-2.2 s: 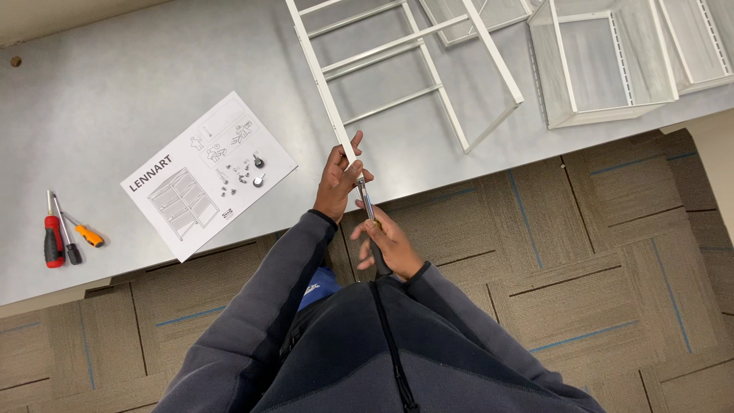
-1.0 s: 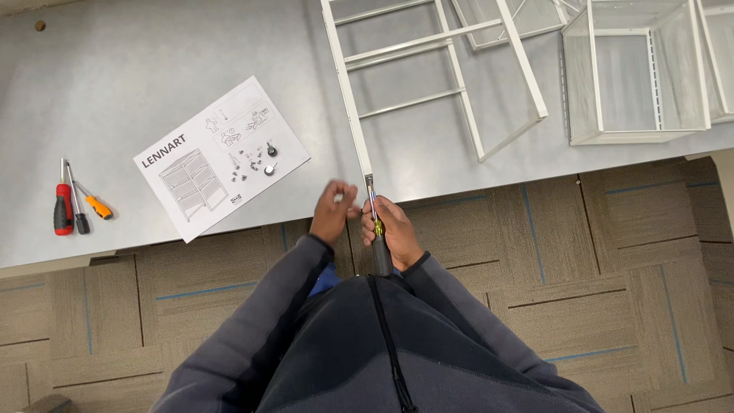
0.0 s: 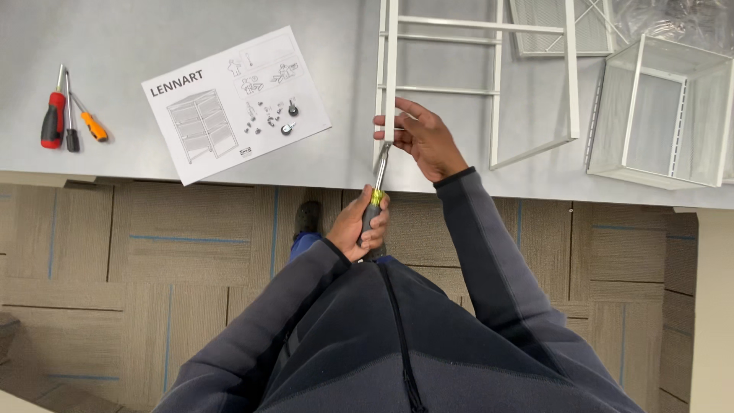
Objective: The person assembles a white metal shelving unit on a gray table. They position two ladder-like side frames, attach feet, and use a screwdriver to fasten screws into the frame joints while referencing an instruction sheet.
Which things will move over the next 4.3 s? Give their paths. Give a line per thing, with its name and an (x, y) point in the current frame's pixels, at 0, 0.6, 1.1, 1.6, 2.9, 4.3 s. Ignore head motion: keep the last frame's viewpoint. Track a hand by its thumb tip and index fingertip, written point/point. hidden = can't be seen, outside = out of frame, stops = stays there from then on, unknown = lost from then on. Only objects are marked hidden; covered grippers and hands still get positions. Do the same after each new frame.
screwdriver with black and yellow-green handle: (376, 198) (361, 181) (358, 181) (350, 173) (347, 195) (356, 204)
left hand: (368, 184)/(385, 206) (353, 170)/(372, 186) (352, 172)/(371, 178) (353, 179)/(354, 180) (340, 195)/(346, 185) (274, 140)/(273, 134)
right hand: (403, 116)/(393, 100) (373, 110)/(372, 94) (370, 111)/(369, 98) (362, 113)/(361, 101) (332, 193)/(339, 178) (342, 198)/(348, 197)

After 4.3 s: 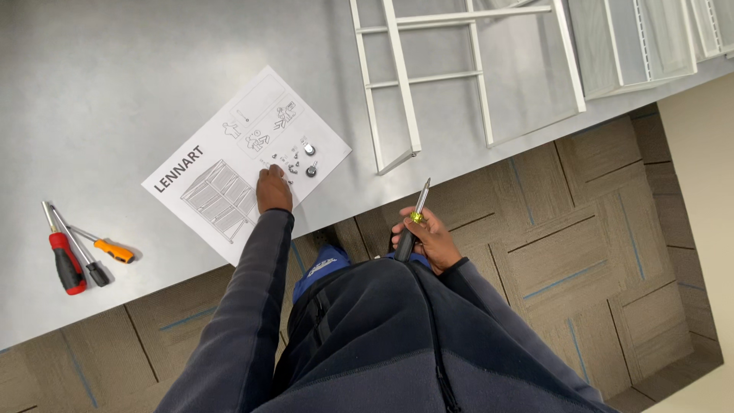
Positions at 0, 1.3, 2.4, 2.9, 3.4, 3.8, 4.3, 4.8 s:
screwdriver with black and yellow-green handle: (416, 219) (461, 222) (574, 180) (567, 172) (556, 165) (554, 161) (560, 156) (563, 149)
white metal shelving frame: (453, 25) (453, 25) (453, 25) (453, 25) (451, 17) (451, 15) (449, 16) (444, 9)
small metal screw: hidden hidden (550, 139) (549, 131) (543, 124) (543, 118) (541, 113) (558, 105)
left hand: (282, 183)/(280, 178) (383, 201)/(388, 189) (557, 130)/(554, 126) (553, 124)/(547, 122) (551, 115)/(533, 104) (547, 113)/(538, 103) (541, 111)/(537, 100) (536, 90)/(542, 90)
right hand: (404, 220)/(402, 215) (453, 225)/(449, 212) (576, 180)/(567, 163) (572, 172)/(558, 159) (562, 163)/(545, 154) (560, 160)/(544, 152) (561, 156)/(551, 154) (565, 150)/(559, 151)

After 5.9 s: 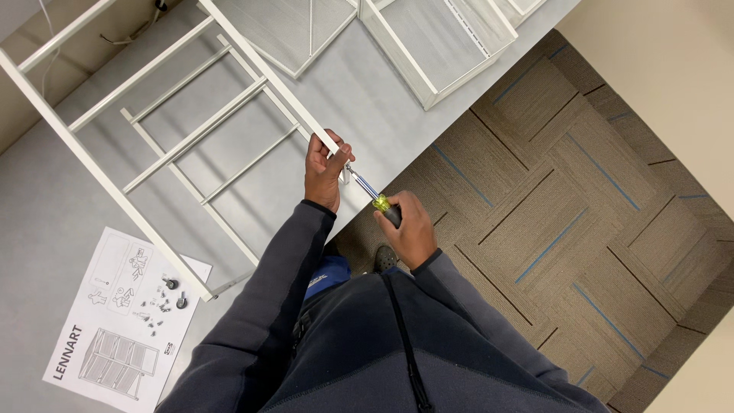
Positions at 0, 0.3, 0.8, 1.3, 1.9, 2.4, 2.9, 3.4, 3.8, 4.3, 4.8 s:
screwdriver with black and yellow-green handle: (382, 203) (374, 209) (378, 209) (378, 209) (374, 216) (374, 217) (369, 221) (370, 219) (365, 223) (367, 217) (366, 225)
white metal shelving frame: (201, 131) (197, 136) (200, 138) (199, 139) (198, 140) (197, 143) (196, 144) (193, 145) (190, 147) (187, 143) (193, 148)
small metal screw: (347, 168) (346, 167) (348, 168) (346, 169) (345, 174) (344, 178) (340, 180) (338, 181) stops
left hand: (348, 144)/(337, 139) (346, 145)/(336, 139) (346, 148)/(337, 143) (346, 150)/(336, 145) (345, 153)/(336, 148) (342, 158)/(333, 152) (339, 159)/(331, 153) (337, 160)/(329, 154) (335, 161)/(326, 155) stops
right hand: (380, 212)/(392, 202) (384, 206)/(375, 217) (369, 231)/(387, 217) (387, 219)/(387, 215) (385, 225)/(385, 230) (394, 221)/(385, 233) (386, 228)/(377, 241) (372, 238)/(386, 237) (370, 236)/(376, 237) (369, 234)/(384, 222) (363, 238)/(377, 220)

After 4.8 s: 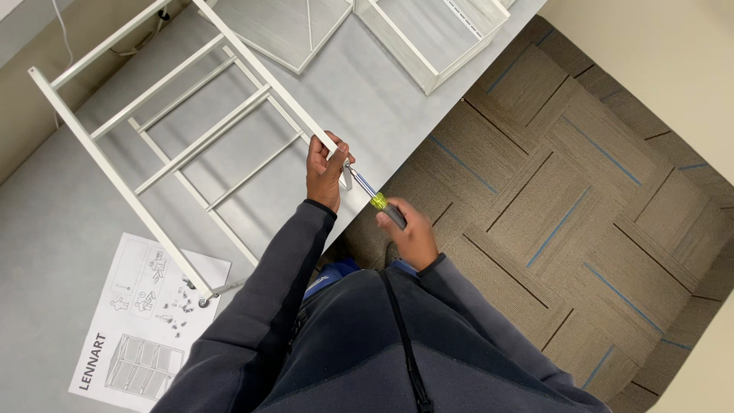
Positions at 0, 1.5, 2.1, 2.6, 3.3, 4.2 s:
screwdriver with black and yellow-green handle: (380, 202) (368, 208) (368, 211) (368, 202) (378, 214) (208, 279)
left hand: (344, 144)/(336, 140) (336, 147)/(329, 143) (335, 149)/(328, 143) (336, 149)/(329, 143) (317, 183)/(319, 177) (258, 289)/(271, 283)
right hand: (378, 214)/(389, 196) (363, 211)/(359, 205) (365, 196)/(350, 209) (355, 201)/(361, 203) (363, 213)/(365, 217) (184, 305)/(191, 284)

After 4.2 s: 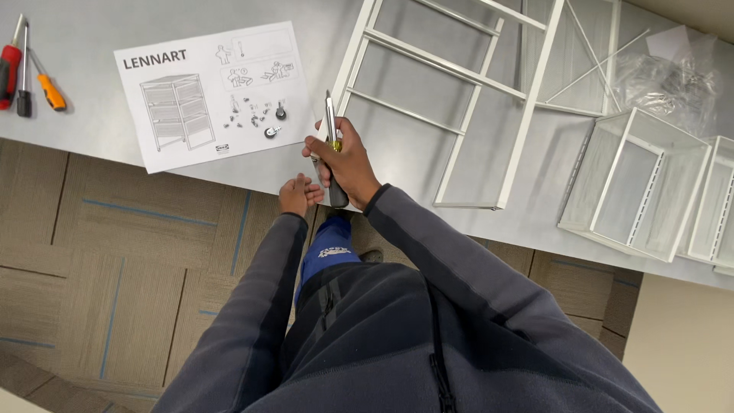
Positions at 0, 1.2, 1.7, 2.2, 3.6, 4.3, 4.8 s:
screwdriver with black and yellow-green handle: (335, 147) (496, 199) (530, 222) (520, 236) (426, 274) (392, 269) (375, 264)
white metal shelving frame: (442, 71) (490, 71) (480, 69) (459, 62) (446, 93) stops
left hand: (303, 175)/(312, 183) (360, 146)/(358, 165) (354, 143)/(353, 165) (334, 138)/(336, 162) (256, 143)/(252, 133) (258, 137)/(259, 120) (260, 136)/(257, 122)
right hand: (306, 142)/(317, 132) (468, 179)/(467, 174) (522, 198)/(501, 182) (521, 209)/(501, 185) (417, 274)/(417, 264) (384, 267)/(386, 258) (364, 265)/(367, 257)

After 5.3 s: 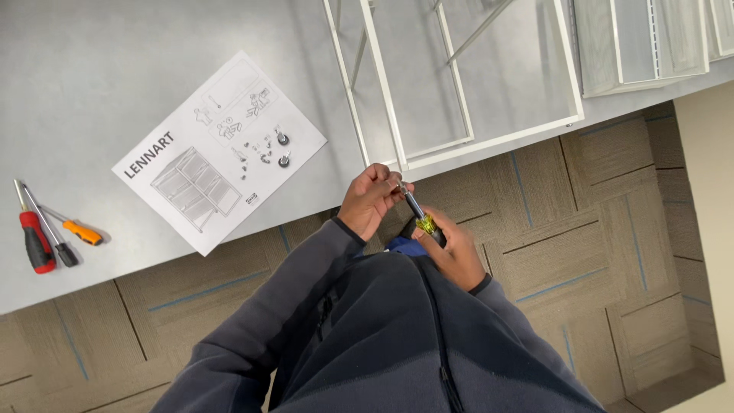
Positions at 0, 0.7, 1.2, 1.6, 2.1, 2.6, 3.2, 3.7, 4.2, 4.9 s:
screwdriver with black and yellow-green handle: (425, 223) (439, 227) (442, 226) (439, 225) (434, 222) (429, 217) (429, 213) (424, 212) (435, 214) (438, 218)
white metal shelving frame: (436, 25) (436, 25) (436, 25) (451, 32) (450, 27) (449, 25) (450, 12) (446, 10) (448, 14) (453, 13)
small metal screw: (400, 184) (411, 186) (413, 183) (415, 177) (413, 169) (408, 163) (411, 154) (409, 153) (421, 157) (430, 158)
left hand: (394, 179)/(385, 177) (408, 177)/(395, 177) (408, 175)/(395, 173) (411, 171)/(397, 164) (410, 165)/(399, 142) (404, 161)/(403, 143) (399, 157)/(405, 137) (391, 145)/(406, 134) (405, 148)/(420, 139) (416, 151)/(429, 144)
right hand: (417, 224)/(418, 204) (427, 228)/(427, 202) (433, 230)/(431, 205) (432, 229)/(427, 206) (434, 227)/(414, 208) (427, 222)/(409, 202) (422, 213)/(412, 217) (413, 215)/(420, 219) (432, 219)/(430, 221) (447, 213)/(426, 224)

